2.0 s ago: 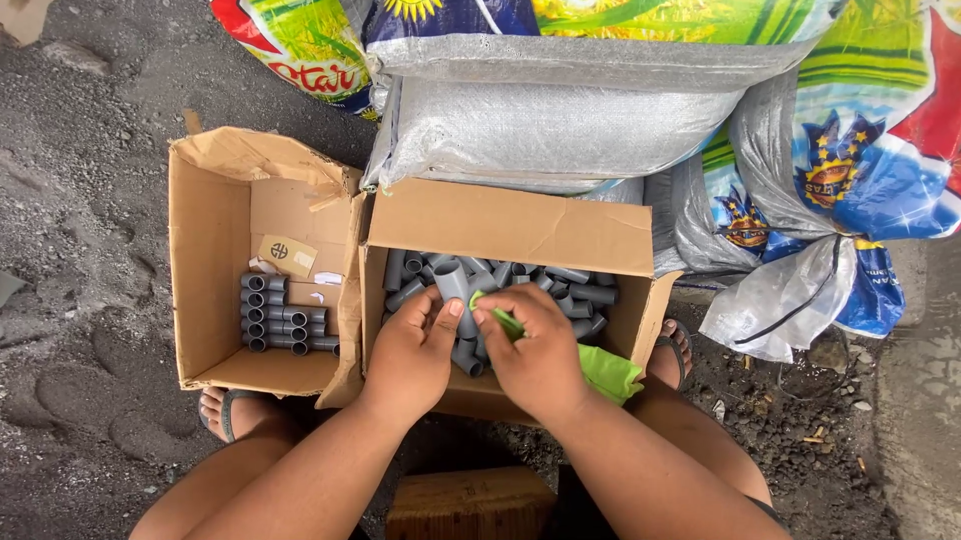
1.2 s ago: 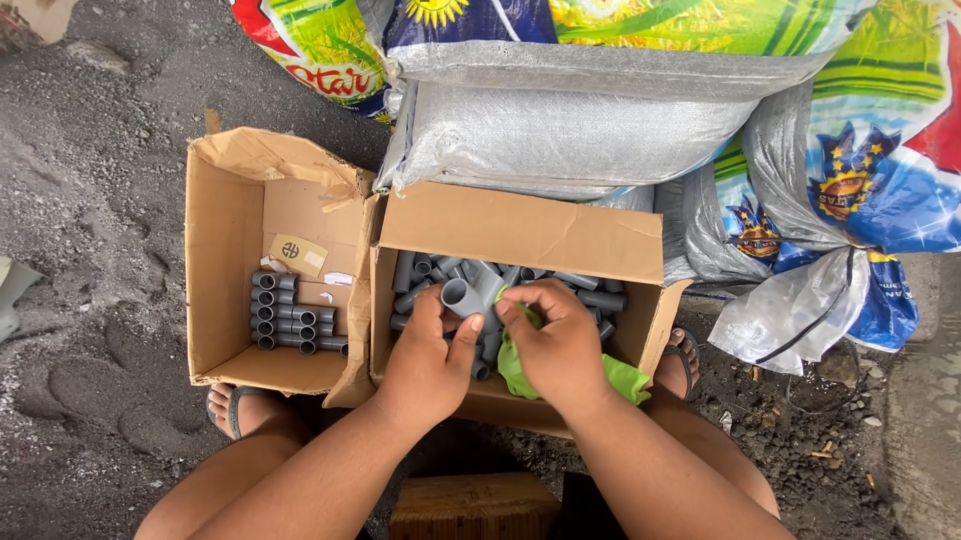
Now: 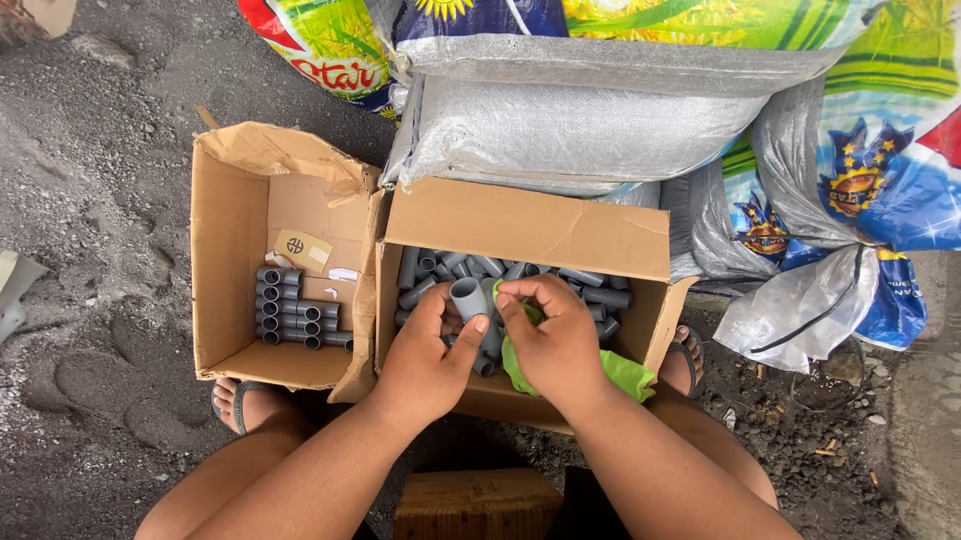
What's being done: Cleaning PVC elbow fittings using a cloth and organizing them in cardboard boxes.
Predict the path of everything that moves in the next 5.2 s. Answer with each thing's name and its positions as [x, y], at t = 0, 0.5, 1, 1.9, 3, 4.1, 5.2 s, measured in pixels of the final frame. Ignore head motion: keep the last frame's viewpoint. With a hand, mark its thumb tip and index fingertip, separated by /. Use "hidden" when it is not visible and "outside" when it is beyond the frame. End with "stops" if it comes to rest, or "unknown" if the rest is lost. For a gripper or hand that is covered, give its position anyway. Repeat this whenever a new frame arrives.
gray PVC tee fitting: [473, 301] [461, 304] [445, 305] [448, 304] [469, 312] [488, 296] [512, 323]
lime green cloth: [578, 368] [593, 370] [592, 377] [585, 374] [597, 375] [616, 380] [587, 371]
left hand: [478, 316]/[469, 292] [466, 316]/[456, 295] [453, 314]/[456, 301] [456, 318]/[440, 300] [475, 329]/[468, 291] [493, 307]/[486, 282] [519, 333]/[512, 303]
right hand: [506, 299]/[501, 292] [490, 306]/[480, 292] [468, 331]/[464, 305] [480, 309]/[468, 290] [497, 313]/[490, 274] [514, 333]/[504, 306] [545, 311]/[539, 277]

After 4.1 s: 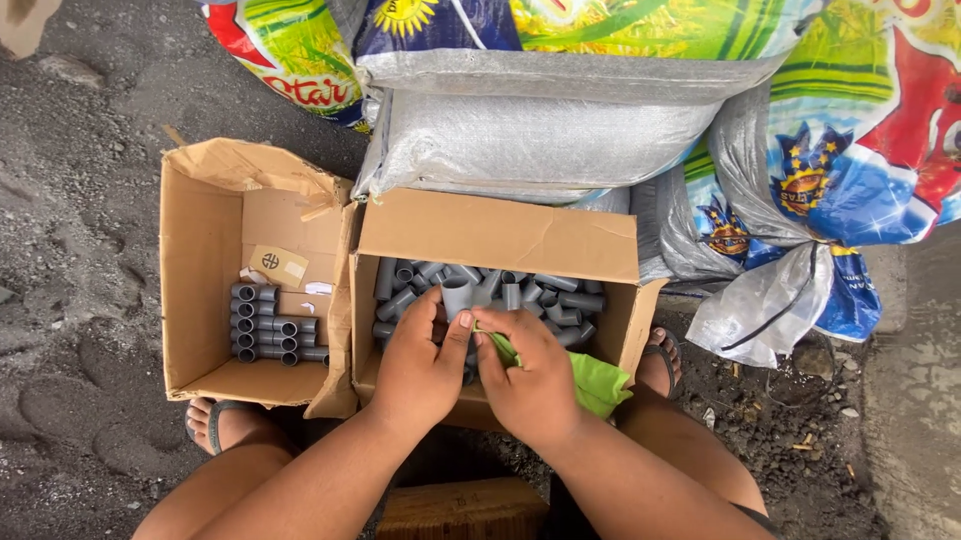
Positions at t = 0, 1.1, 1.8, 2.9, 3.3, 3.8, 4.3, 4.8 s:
gray PVC tee fitting: [459, 301] [483, 327] [403, 348] [290, 319] [313, 299] [305, 311] [291, 313] [291, 313]
lime green cloth: [584, 378] [557, 371] [531, 381] [487, 373] [489, 371] [479, 368] [512, 394] [530, 389]
left hand: [463, 311]/[457, 287] [489, 336]/[482, 307] [418, 360]/[408, 319] [282, 324]/[288, 312] [302, 313]/[307, 311] [301, 330]/[298, 342] [385, 321]/[394, 320] [419, 357]/[429, 325]
right hand: [484, 337]/[472, 309] [514, 313]/[507, 280] [435, 337]/[410, 313] [307, 358]/[302, 345] [317, 373]/[323, 374] [311, 371]/[315, 373] [537, 321]/[538, 325] [540, 362]/[545, 348]

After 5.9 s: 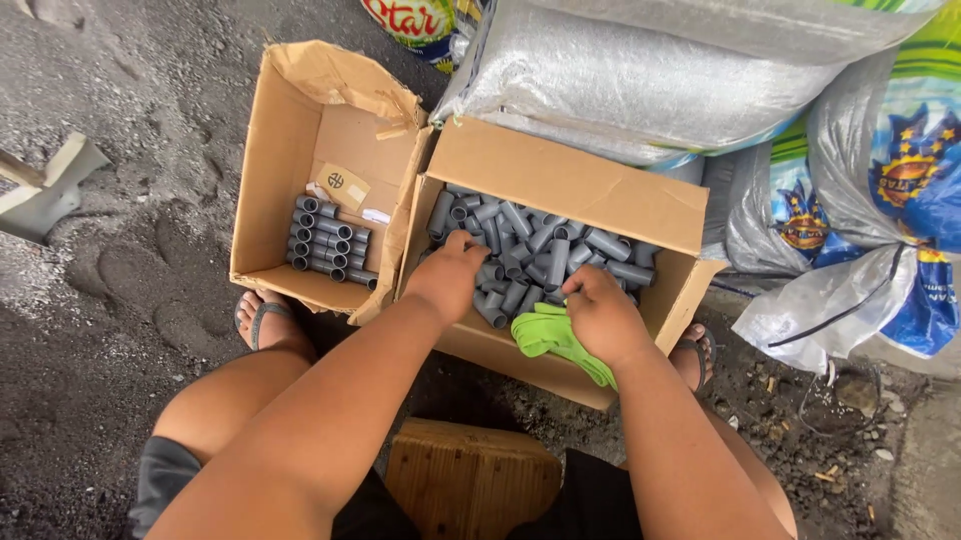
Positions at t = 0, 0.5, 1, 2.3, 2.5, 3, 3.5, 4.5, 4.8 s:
gray PVC tee fitting: [475, 245] [477, 262] [459, 277] [509, 241] [516, 241] [507, 254] [497, 226] [499, 235] [492, 233]
lime green cloth: [556, 336] [548, 331] [586, 334] [599, 324] [547, 297] [602, 315] [598, 317] stops
left hand: [463, 281]/[481, 255] [456, 235]/[453, 259] [474, 261]/[459, 264] [500, 230]/[511, 232] [497, 222]/[509, 221] [495, 227]/[511, 243] [501, 224]/[499, 234] [498, 230]/[498, 230] [498, 231]/[497, 245]
right hand: [574, 298]/[566, 295] [553, 272]/[553, 250] [488, 290]/[484, 279] [516, 276]/[510, 254] [552, 239]/[550, 224] [527, 252]/[519, 241] [506, 260]/[500, 249] [528, 248]/[526, 239] [504, 268]/[502, 260]

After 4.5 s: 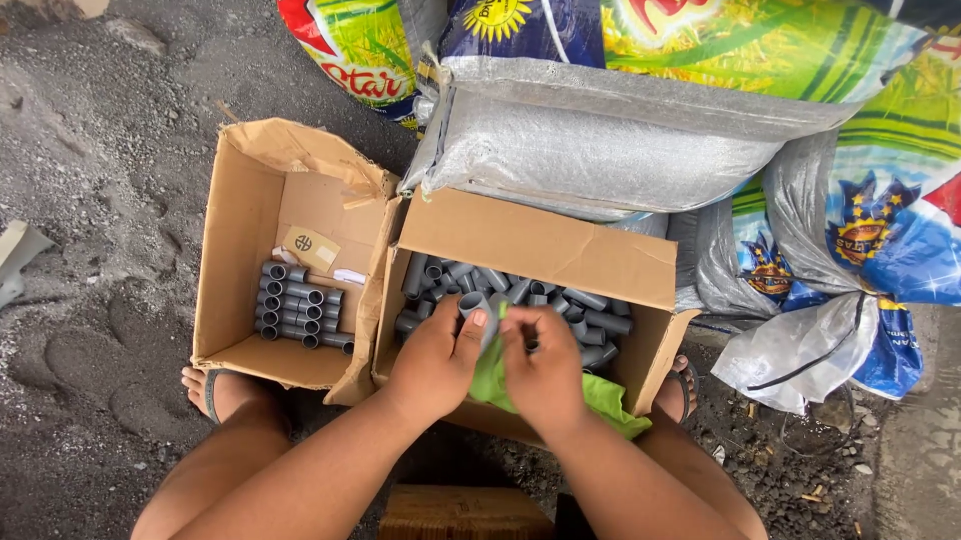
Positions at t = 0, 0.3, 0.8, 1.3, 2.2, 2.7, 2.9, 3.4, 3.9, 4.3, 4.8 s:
left hand: [478, 312]/[477, 305] [478, 313]/[477, 321] [475, 310]/[470, 314] [473, 311]/[468, 313] [467, 312]/[473, 316] [477, 312]/[480, 295] [475, 312]/[486, 313] [461, 307]/[474, 310] [451, 307]/[466, 328] [471, 314]/[480, 316] [480, 323]/[475, 340]
right hand: [510, 324]/[507, 316] [487, 351]/[484, 342] [488, 346]/[485, 343] [488, 345]/[488, 345] [483, 358]/[479, 351] [493, 338]/[488, 331] [503, 323]/[501, 315] [501, 339]/[492, 316] [503, 336]/[500, 319] [500, 336]/[490, 323] [488, 358]/[485, 349]

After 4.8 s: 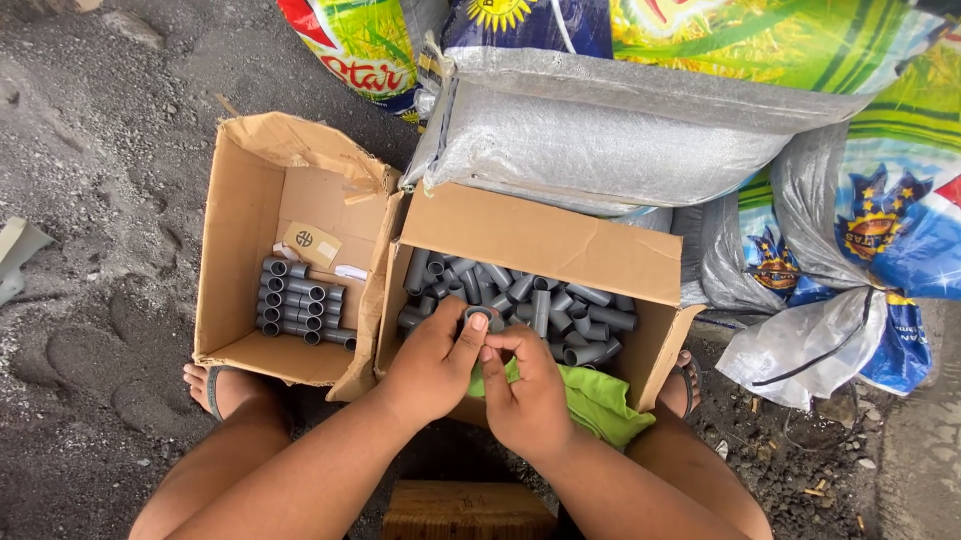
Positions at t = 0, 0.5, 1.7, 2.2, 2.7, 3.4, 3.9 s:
gray PVC tee fitting: [480, 321] [476, 322] [479, 325] [488, 321] [490, 325] [506, 318] [508, 319]
left hand: [480, 317]/[475, 335] [481, 322]/[478, 323] [488, 326]/[491, 305] [484, 316]/[494, 295] [483, 311]/[492, 310] [472, 318]/[493, 311] [482, 321]/[487, 305]
right hand: [488, 353]/[486, 344] [493, 332]/[492, 326] [495, 339]/[492, 319] [521, 324]/[518, 306] [493, 344]/[503, 291] [490, 334]/[523, 265] [508, 333]/[508, 281]

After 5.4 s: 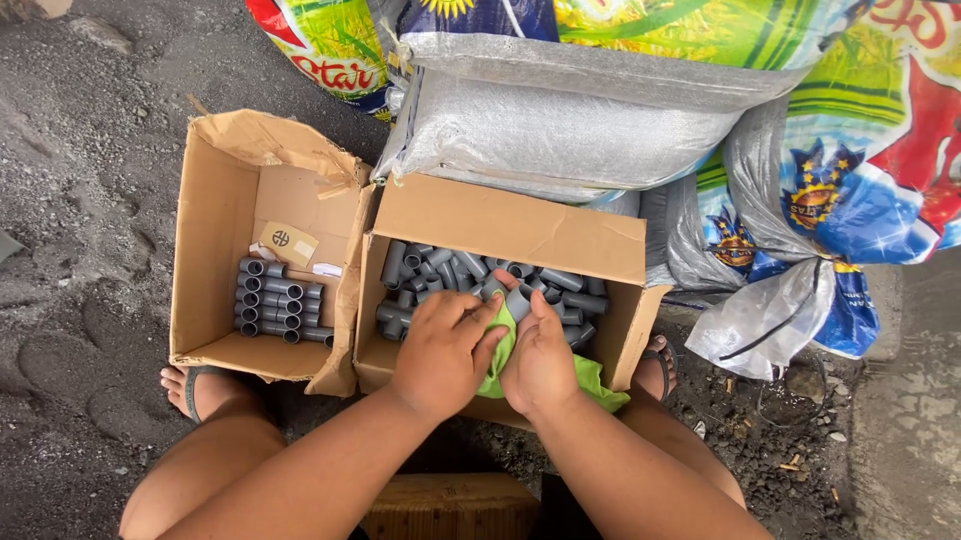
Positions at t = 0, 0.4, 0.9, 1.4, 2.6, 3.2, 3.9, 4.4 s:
gray PVC tee fitting: [510, 301] [516, 313] [520, 335] [508, 340] [425, 285] [436, 292] [436, 306] [443, 308]
lime green cloth: [556, 370] [566, 394] [564, 409] [571, 416] [519, 356] [548, 361] stops
left hand: [501, 324]/[500, 298] [515, 353]/[513, 345] [488, 355]/[482, 349] [480, 364]/[484, 353] [443, 289]/[420, 273] [404, 269]/[426, 273] [421, 281]/[438, 299] [423, 295]/[434, 304]
right hand: [542, 293]/[505, 274] [549, 308]/[512, 283] [561, 324]/[519, 292] [547, 331]/[499, 300] [456, 302]/[452, 276] [433, 319]/[426, 309] [450, 311]/[436, 284] [426, 333]/[431, 310]

